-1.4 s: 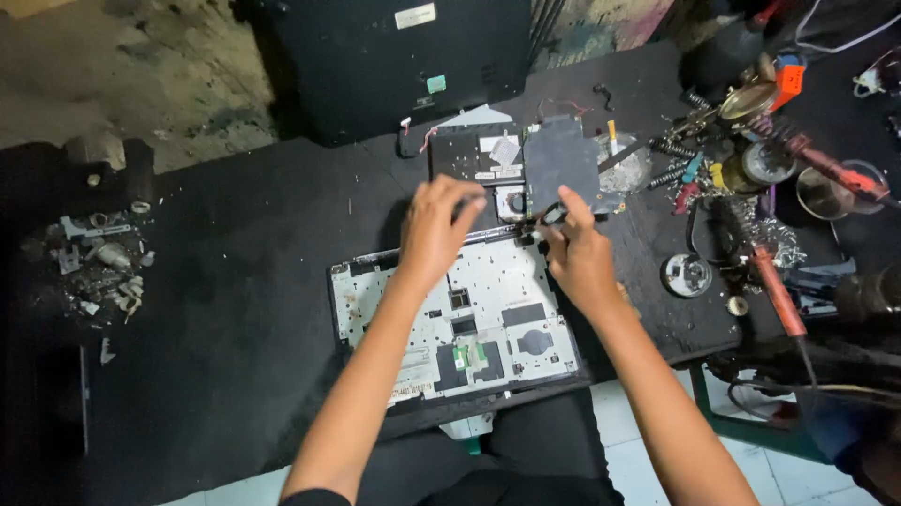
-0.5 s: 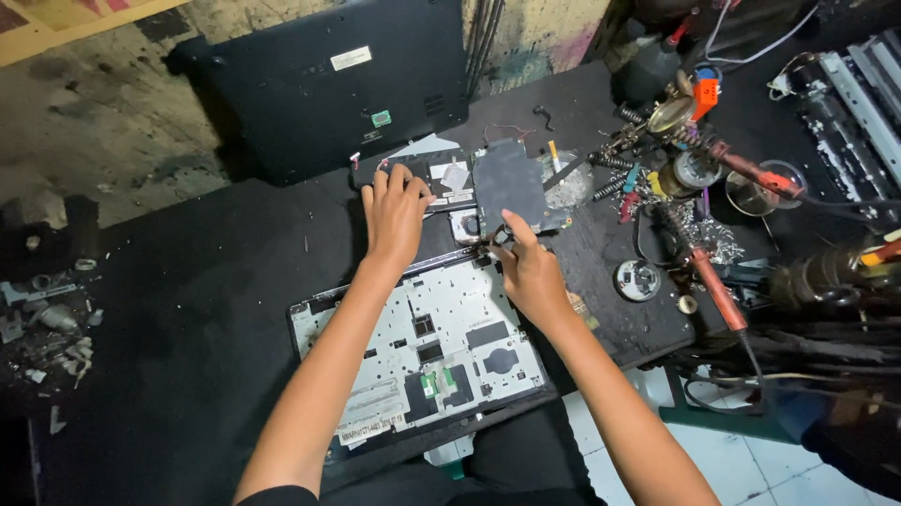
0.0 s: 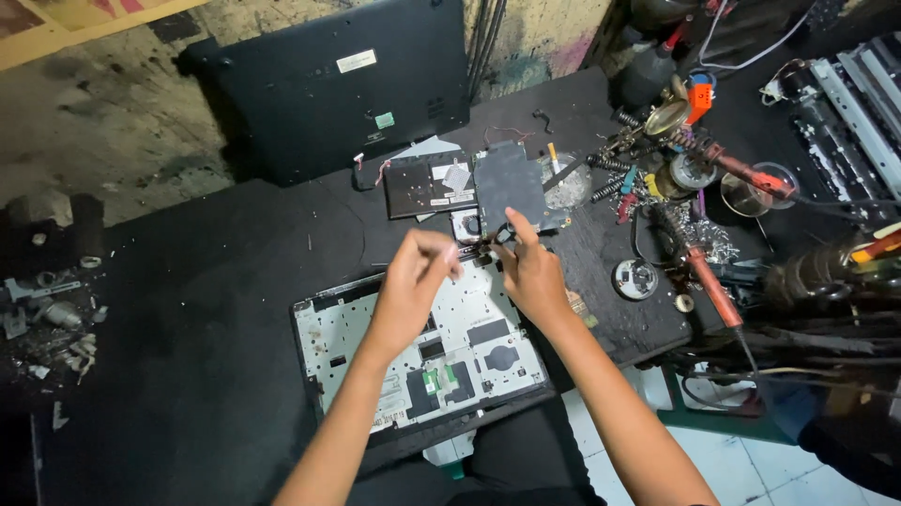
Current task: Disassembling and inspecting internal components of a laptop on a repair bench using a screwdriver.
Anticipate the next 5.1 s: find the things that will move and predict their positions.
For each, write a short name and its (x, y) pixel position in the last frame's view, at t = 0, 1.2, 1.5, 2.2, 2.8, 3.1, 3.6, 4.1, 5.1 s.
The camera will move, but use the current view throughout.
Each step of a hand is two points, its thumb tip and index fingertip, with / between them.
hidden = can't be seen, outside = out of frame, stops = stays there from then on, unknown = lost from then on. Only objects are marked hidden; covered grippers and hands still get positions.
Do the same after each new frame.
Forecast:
black and white screwdriver: (504, 235) (482, 426) (456, 420) (307, 277) (299, 289) (301, 297) (294, 301) (291, 302) (292, 310)
left hand: (454, 252)/(454, 255) (414, 410)/(397, 404) (397, 396)/(386, 397) (373, 366)/(346, 335) (376, 364)/(351, 331) (374, 365)/(349, 331) (184, 389)/(179, 394) (24, 464)/outside (344, 418)/(345, 408)
right hand: (505, 249)/(510, 213) (446, 416)/(527, 416) (428, 426)/(419, 399) (303, 296)/(301, 251) (299, 307)/(290, 266) (302, 309)/(285, 275) (293, 313)/(280, 283) (293, 316)/(273, 283) (302, 311)/(284, 298)

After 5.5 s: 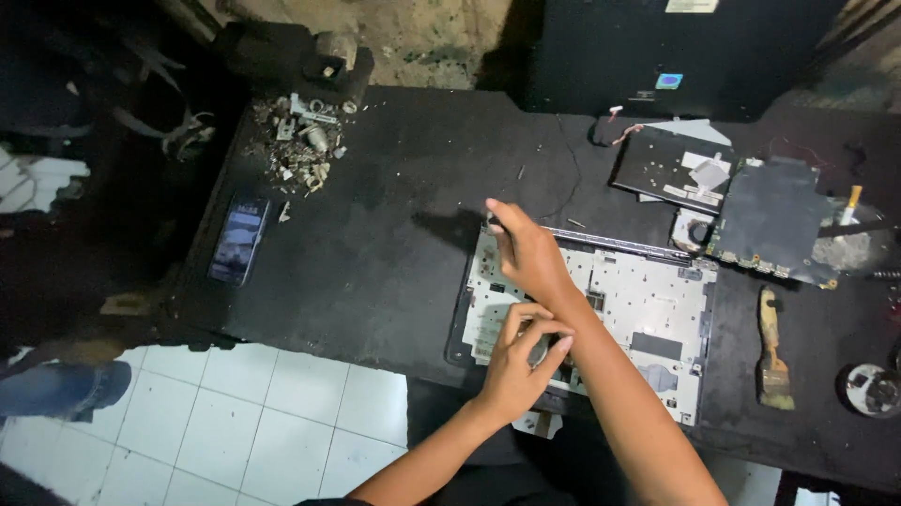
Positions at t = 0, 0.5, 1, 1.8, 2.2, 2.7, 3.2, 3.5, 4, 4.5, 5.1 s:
black and white screwdriver: (491, 221) (490, 209) (489, 217) (478, 213) (477, 209) (485, 212) (478, 210) (488, 208) (480, 211) (486, 209) (489, 207)
left hand: (567, 341)/(570, 334) (551, 323)/(552, 311) (556, 335)/(557, 329) (554, 341)/(562, 321) stops
right hand: (498, 231)/(490, 199) (494, 225)/(483, 182) (478, 254)/(484, 191) (485, 226)/(476, 187) (490, 228)/(476, 188) (502, 231)/(487, 183) (497, 225)/(472, 186) (501, 226)/(484, 184) (485, 228)/(476, 189) (490, 228)/(483, 182) (493, 225)/(486, 180)

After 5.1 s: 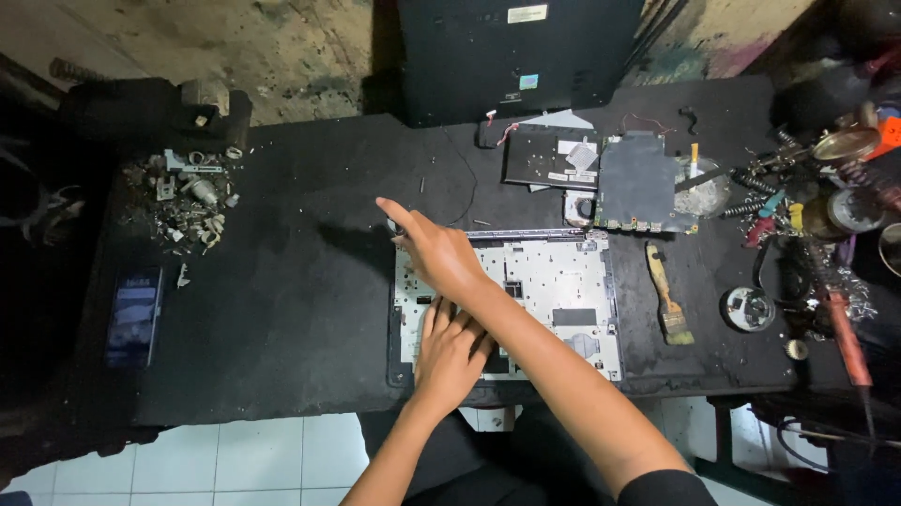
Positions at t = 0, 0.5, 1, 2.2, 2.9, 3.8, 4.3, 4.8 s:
black and white screwdriver: (393, 225) (388, 225) (388, 227) (633, 310) (638, 313) (618, 312) (616, 312) (633, 313)
left hand: (490, 334)/(493, 314) (489, 335)/(490, 316) (489, 335)/(489, 317) (527, 181)/(530, 178) (530, 126)/(530, 129) unknown
right hand: (402, 241)/(383, 200) (395, 240)/(374, 199) (398, 240)/(377, 202) (588, 335)/(650, 314) (598, 336)/(649, 320) (600, 337)/(653, 324) (596, 337)/(648, 324) (609, 334)/(671, 320)

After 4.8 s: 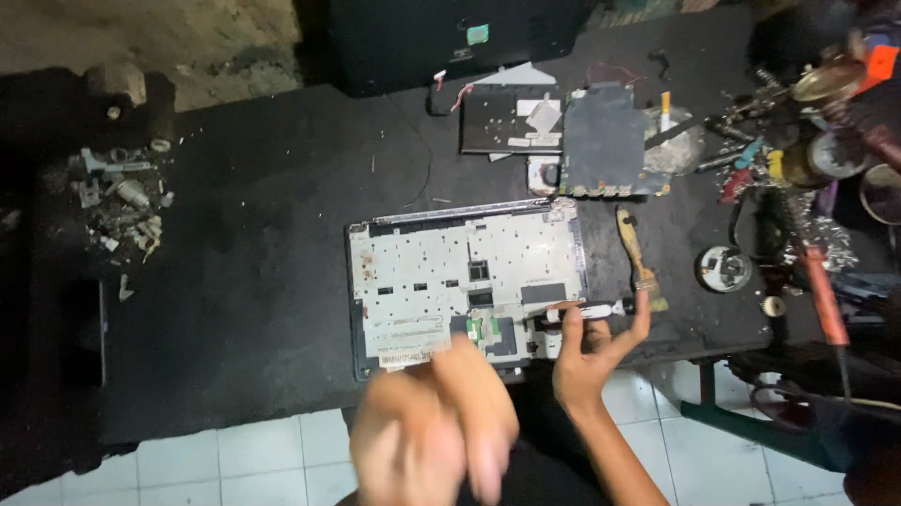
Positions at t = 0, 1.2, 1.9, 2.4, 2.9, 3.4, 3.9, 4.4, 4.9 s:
black and white screwdriver: (587, 311) (598, 251) (598, 251) (598, 251) (598, 251) (598, 251) (598, 251) hidden hidden
laptop motherboard with grey backing: (604, 142) (603, 144) (569, 177) (513, 242) (510, 254) (514, 250) stops
left hand: (439, 426)/(456, 459) (429, 312)/(438, 301) (431, 312)/(440, 301) (462, 276)/(449, 241) (487, 297)/(453, 236) (479, 278)/(459, 238) (482, 271)/(464, 239) (502, 219)/(502, 204) (539, 204)/(542, 197)
right hand: (578, 314)/(641, 295) (645, 175)/(645, 182) (619, 233)/(623, 227) (572, 282)/(572, 276) (543, 316)/(558, 286) (567, 261)/(584, 254) (568, 254)/(575, 236) (564, 215)/(566, 212) (557, 218)/(559, 214)

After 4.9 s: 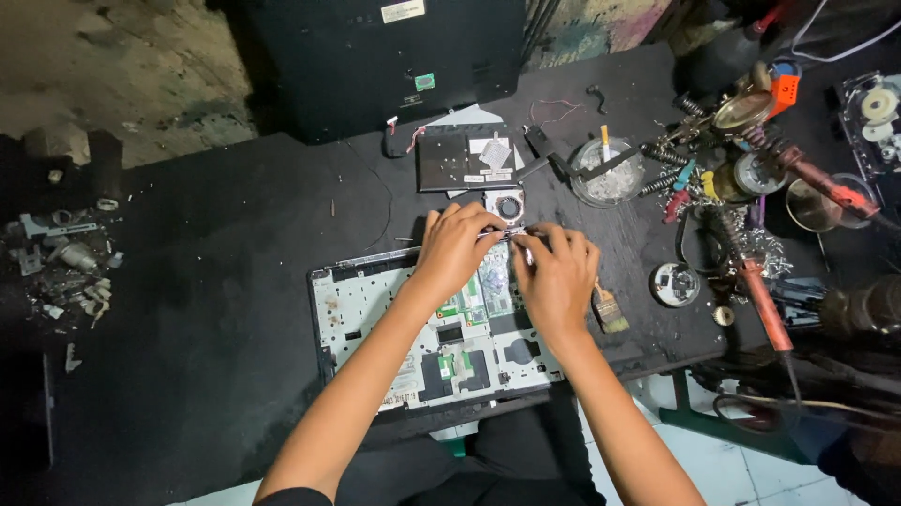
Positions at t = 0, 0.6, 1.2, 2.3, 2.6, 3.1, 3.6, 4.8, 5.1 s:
left hand: (498, 236)/(501, 230) (502, 230)/(501, 229) (509, 229)/(507, 233) (507, 232)/(508, 236) (510, 234)/(505, 237) (510, 233)/(503, 237) (498, 232)/(496, 235) (497, 264)/(504, 237) (497, 263)/(504, 238)
right hand: (517, 249)/(518, 245) (516, 245)/(517, 245) (529, 259)/(516, 245) (539, 267)/(517, 244) (539, 267)/(516, 246) (538, 262)/(515, 242) (540, 265)/(518, 242) (548, 277)/(514, 245) (539, 274)/(514, 247)

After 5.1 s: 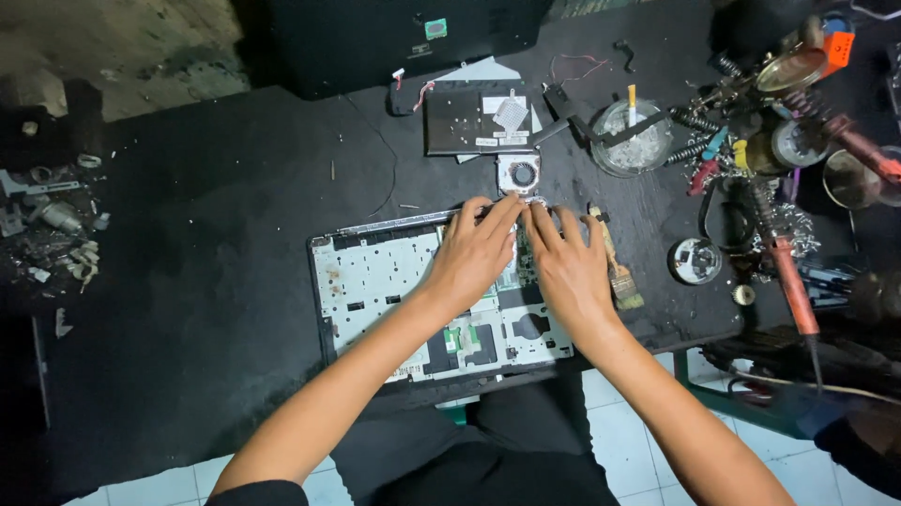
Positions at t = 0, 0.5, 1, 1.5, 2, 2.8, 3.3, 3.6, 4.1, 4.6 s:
black and white screwdriver: hidden hidden (579, 270) (579, 270) (579, 270) (579, 270) (584, 264) (595, 260) (556, 311) (555, 305)
left hand: (510, 235)/(519, 208) (510, 236)/(520, 207) (512, 235)/(525, 208) (511, 235)/(524, 207) (511, 234)/(523, 208) (471, 268)/(482, 245) (376, 336)/(387, 320) (382, 335)/(393, 320) (414, 250)/(432, 234) (441, 104)/(444, 99)
right hand: (553, 247)/(528, 217) (554, 242)/(527, 213) (589, 290)/(573, 258) (576, 279)/(562, 255) (537, 248)/(532, 217) (624, 289)/(624, 275) (567, 271)/(581, 242) (579, 272)/(600, 232) (548, 309)/(577, 263) (541, 307)/(572, 265)

